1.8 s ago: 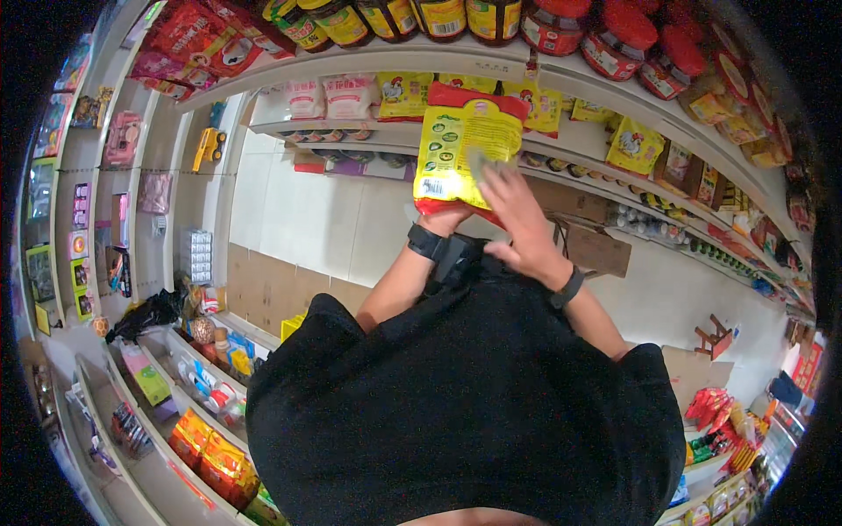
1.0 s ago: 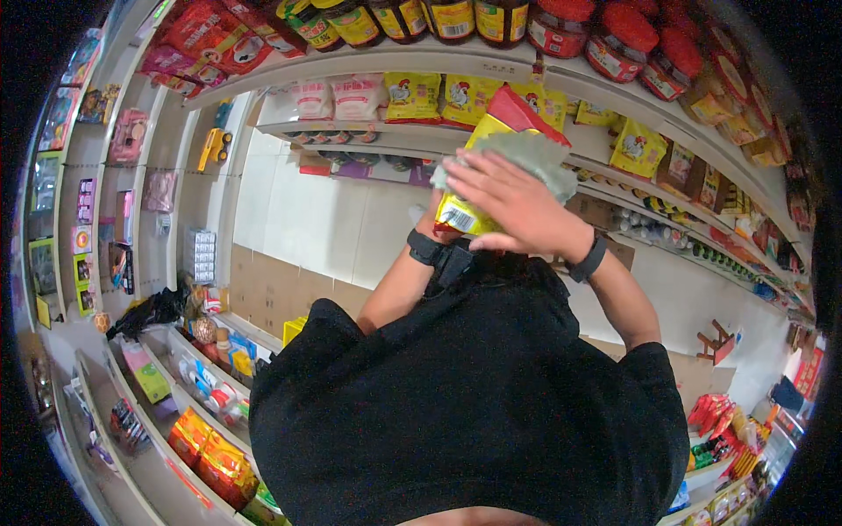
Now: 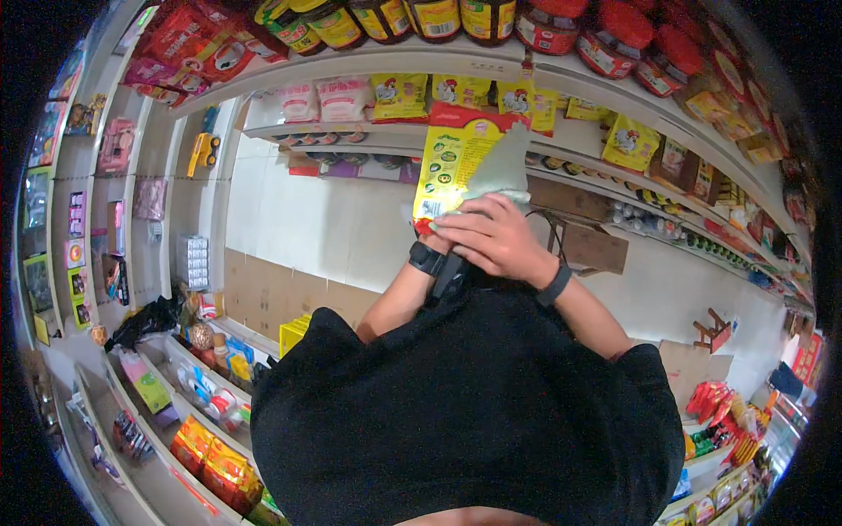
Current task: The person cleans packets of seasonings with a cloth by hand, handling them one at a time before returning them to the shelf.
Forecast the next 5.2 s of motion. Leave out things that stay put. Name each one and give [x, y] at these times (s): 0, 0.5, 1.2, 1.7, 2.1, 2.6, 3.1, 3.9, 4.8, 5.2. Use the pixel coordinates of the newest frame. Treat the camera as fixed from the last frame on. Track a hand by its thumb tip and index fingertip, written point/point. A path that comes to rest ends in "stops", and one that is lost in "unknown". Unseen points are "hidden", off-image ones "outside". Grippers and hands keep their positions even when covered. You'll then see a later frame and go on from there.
yellow and red rooster seasoning packet: [463, 167] [461, 178] [550, 150] [588, 124] [571, 116] [582, 120] stops
yellow and red rooster seasoning packet: [630, 143] [630, 143] [630, 143] [630, 143] [630, 143] [630, 143] [630, 137] [533, 170] [520, 192] [511, 195]
pale green cloth: [500, 174] [486, 181] hidden hidden hidden hidden hidden hidden [524, 164] [517, 187]
left hand: [456, 202]/[469, 188] [465, 196]/[466, 177] [495, 179]/[499, 158] [491, 182]/[500, 167] [500, 174]/[507, 164] [490, 182]/[498, 172] [480, 195]/[490, 184] [521, 159]/[515, 136] [487, 149]/[519, 145] [482, 151]/[518, 148]
right hand: [463, 255]/[447, 232] [481, 206]/[484, 181] [542, 174]/[537, 174] [595, 132]/[607, 123] [583, 126]/[605, 123] [610, 140]/[639, 156] [615, 150]/[635, 155] [535, 192]/[530, 181] [527, 214]/[512, 181] [526, 203]/[519, 180]

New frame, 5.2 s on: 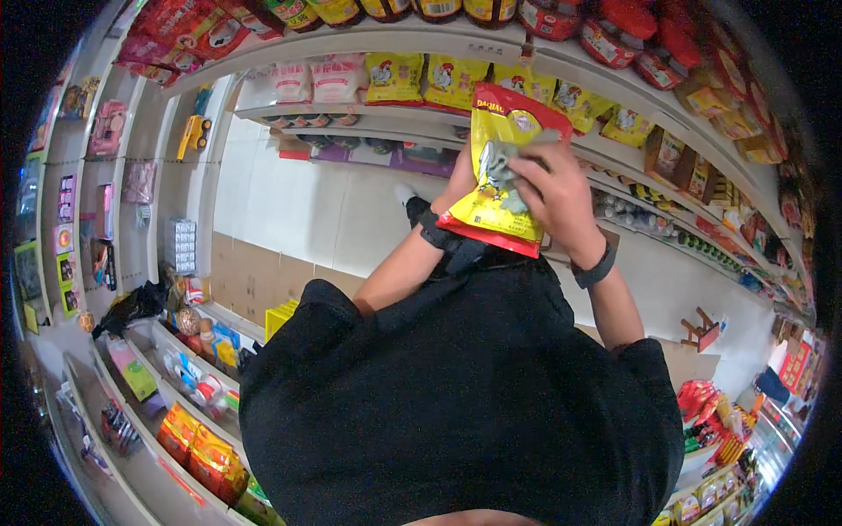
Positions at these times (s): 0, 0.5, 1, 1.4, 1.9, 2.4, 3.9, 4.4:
yellow and red rooster seasoning packet: [507, 171] [498, 197] [468, 150] [499, 163] [509, 152] [488, 150] [481, 163] [464, 150]
pale green cloth: [510, 168] [519, 154] [462, 229] [527, 125] [485, 182] [522, 173] [505, 149] [464, 205]
left hand: [474, 132]/[512, 130] [486, 146]/[519, 143] [448, 131]/[494, 126] [458, 143]/[503, 137] [467, 149]/[499, 143] [443, 136]/[488, 128] [443, 146]/[481, 143] [424, 138]/[469, 124]
right hand: [519, 185]/[512, 161] [517, 164]/[517, 142] [485, 233]/[468, 218] [537, 145]/[534, 127] [500, 195]/[495, 176] [525, 181]/[526, 163] [524, 161]/[503, 135] [489, 218]/[470, 204]

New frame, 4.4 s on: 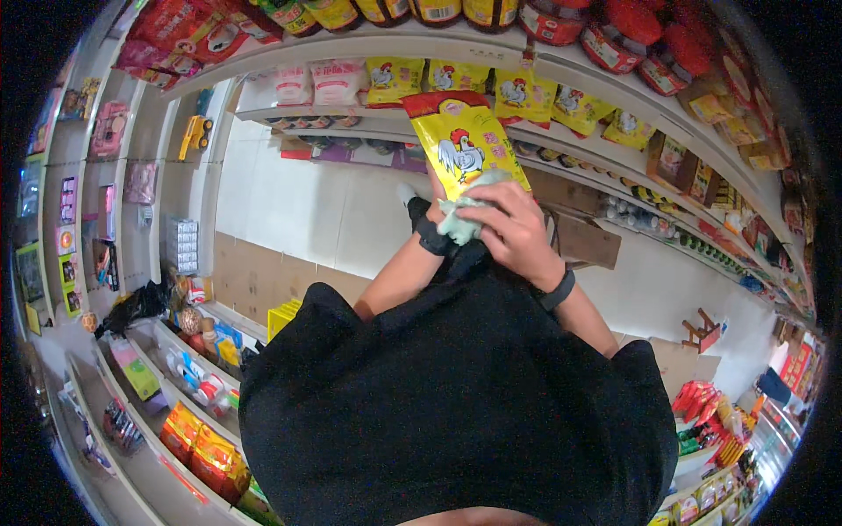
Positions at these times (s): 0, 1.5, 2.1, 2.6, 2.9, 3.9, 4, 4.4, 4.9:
yellow and red rooster seasoning packet: [467, 158] [532, 151] [510, 163] [502, 158] [505, 190] [474, 148] [479, 147] [468, 142] [477, 145]
pale green cloth: [467, 210] hidden [582, 147] [476, 212] [503, 144] [506, 192] [477, 215] [534, 167] [508, 151]
left hand: [427, 141]/[473, 127] [458, 119]/[480, 109] [484, 150]/[510, 149] [461, 137]/[502, 139] [477, 157]/[511, 165] [451, 139]/[475, 132] [452, 138]/[475, 131] [436, 131]/[467, 124] [468, 151]/[478, 132]
right hand: [492, 223]/[473, 209] [543, 188]/[538, 172] [581, 166]/[593, 132] [495, 229]/[471, 215] [518, 151]/[505, 131] [513, 200]/[514, 184] [488, 220]/[485, 202] [535, 179]/[537, 162] [520, 162]/[514, 136]

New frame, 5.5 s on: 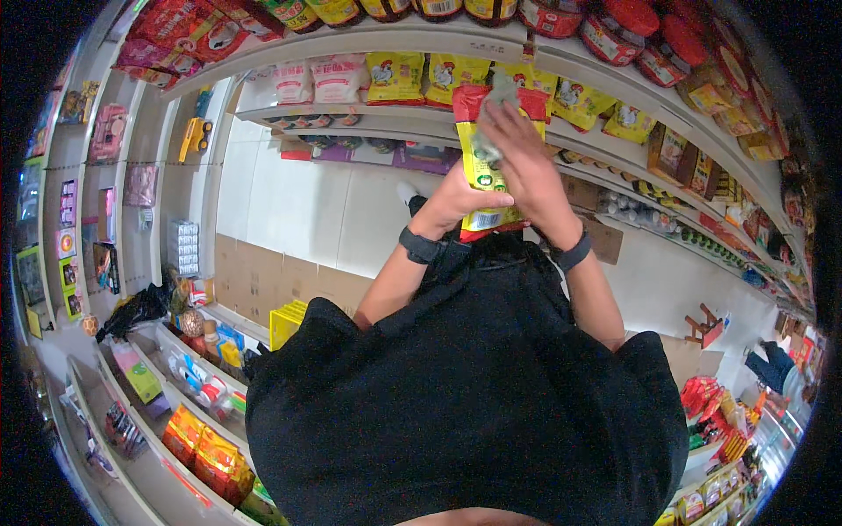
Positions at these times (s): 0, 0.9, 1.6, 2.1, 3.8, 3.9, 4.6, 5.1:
yellow and red rooster seasoning packet: [497, 160] [479, 149] [490, 151] [504, 171] [489, 138] [489, 139] [505, 164] [492, 147]
pale green cloth: [496, 112] hidden [516, 171] [513, 148] [497, 167] [499, 168] [530, 95] [480, 183]
left hand: [508, 201]/[509, 159] [480, 162]/[486, 137] [453, 141]/[489, 133] [465, 155]/[493, 147] [458, 154]/[470, 139] [453, 154]/[469, 139] [487, 142]/[513, 138] [436, 151]/[487, 145]
right hand: [504, 159]/[485, 125] [524, 156]/[523, 122] [519, 184]/[523, 154] [517, 185]/[498, 168] [508, 242]/[496, 198] [510, 241]/[499, 197] [523, 157]/[524, 103] [488, 260]/[469, 222]

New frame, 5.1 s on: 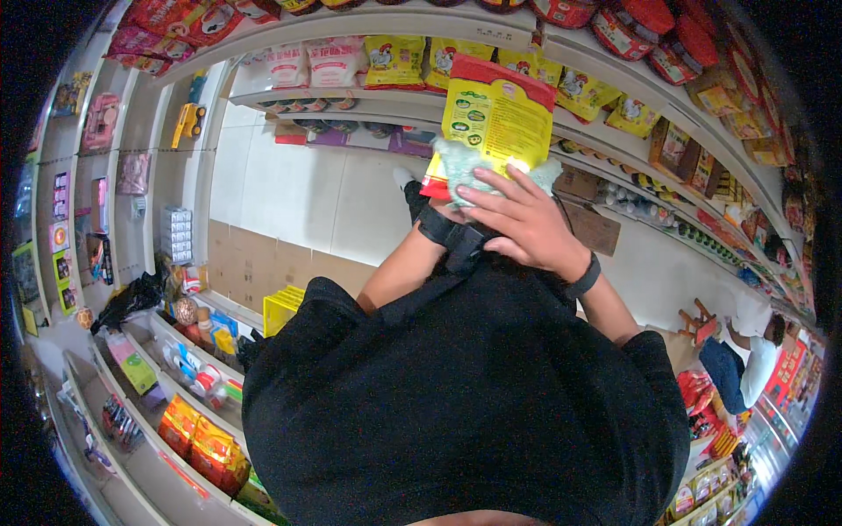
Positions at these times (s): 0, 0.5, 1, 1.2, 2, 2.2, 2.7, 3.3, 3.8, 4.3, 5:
yellow and red rooster seasoning packet: [492, 134] [502, 153] [504, 136] [491, 136] [493, 146] [493, 138] [504, 161] [501, 150] [501, 137] [509, 147] [570, 187]
pale green cloth: [480, 171] [564, 111] [483, 116] [467, 175] [544, 109] [482, 166] [518, 94] [541, 93] [501, 142] [564, 164] hidden
left hand: [434, 137]/[487, 132] [461, 133]/[501, 130] [470, 138]/[494, 127] [459, 140]/[487, 130] [455, 133]/[485, 129] [443, 136]/[477, 129] [479, 140]/[507, 133] [470, 128]/[500, 119] [468, 130]/[492, 122] [483, 134]/[507, 128] [537, 176]/[534, 137]
right hand: [487, 251]/[468, 211] [557, 155]/[561, 111] [472, 205]/[466, 144] [463, 255]/[446, 201] [539, 164]/[540, 119] [490, 253]/[476, 198] [499, 168]/[502, 107] [523, 147]/[529, 98] [487, 215]/[484, 162] [569, 165]/[566, 144] [569, 179]/[563, 170]

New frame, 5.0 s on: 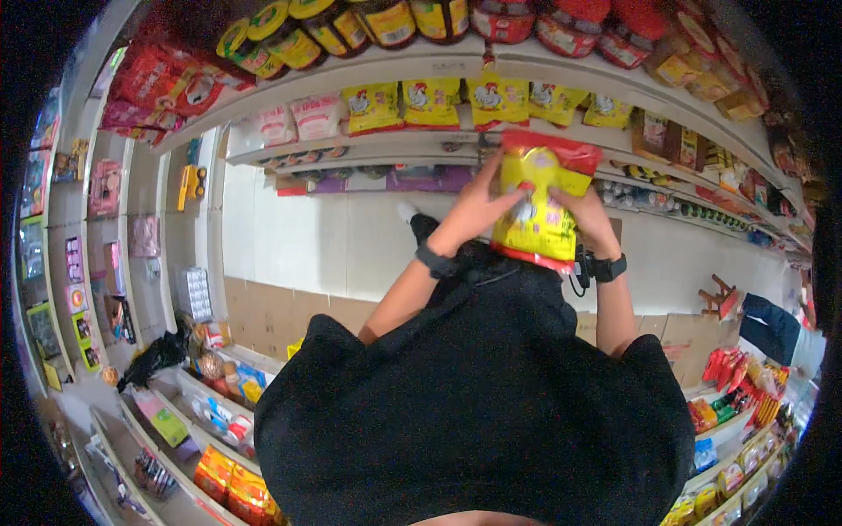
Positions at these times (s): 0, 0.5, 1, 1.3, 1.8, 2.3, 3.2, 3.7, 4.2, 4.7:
yellow and red rooster seasoning packet: [556, 104] [556, 104] [556, 104] [556, 104] [556, 104] [556, 104] [575, 130] [488, 175] [454, 147] [457, 149]
yellow and red rooster seasoning packet: [542, 200] [535, 176] [584, 123] [590, 115] [600, 114] stops
pale green cloth: hidden hidden hidden hidden hidden hidden hidden [563, 210] [567, 152] [461, 187]
left hand: [518, 193]/[509, 156] [508, 200]/[498, 169] [455, 219]/[445, 197] [449, 213]/[438, 194] [461, 207]/[451, 185] [457, 202]/[447, 180] [490, 196]/[483, 173] [457, 155]/[484, 152] [434, 148]/[474, 131] [429, 152]/[464, 139]
right hand: [551, 189]/[545, 181] [570, 170]/[572, 152] [634, 112]/[642, 104] [636, 103]/[647, 100] [621, 138]/[639, 141] [595, 129]/[597, 121] [596, 130]/[596, 127] [534, 166]/[519, 153] [577, 126]/[571, 113] [470, 251]/[445, 213]

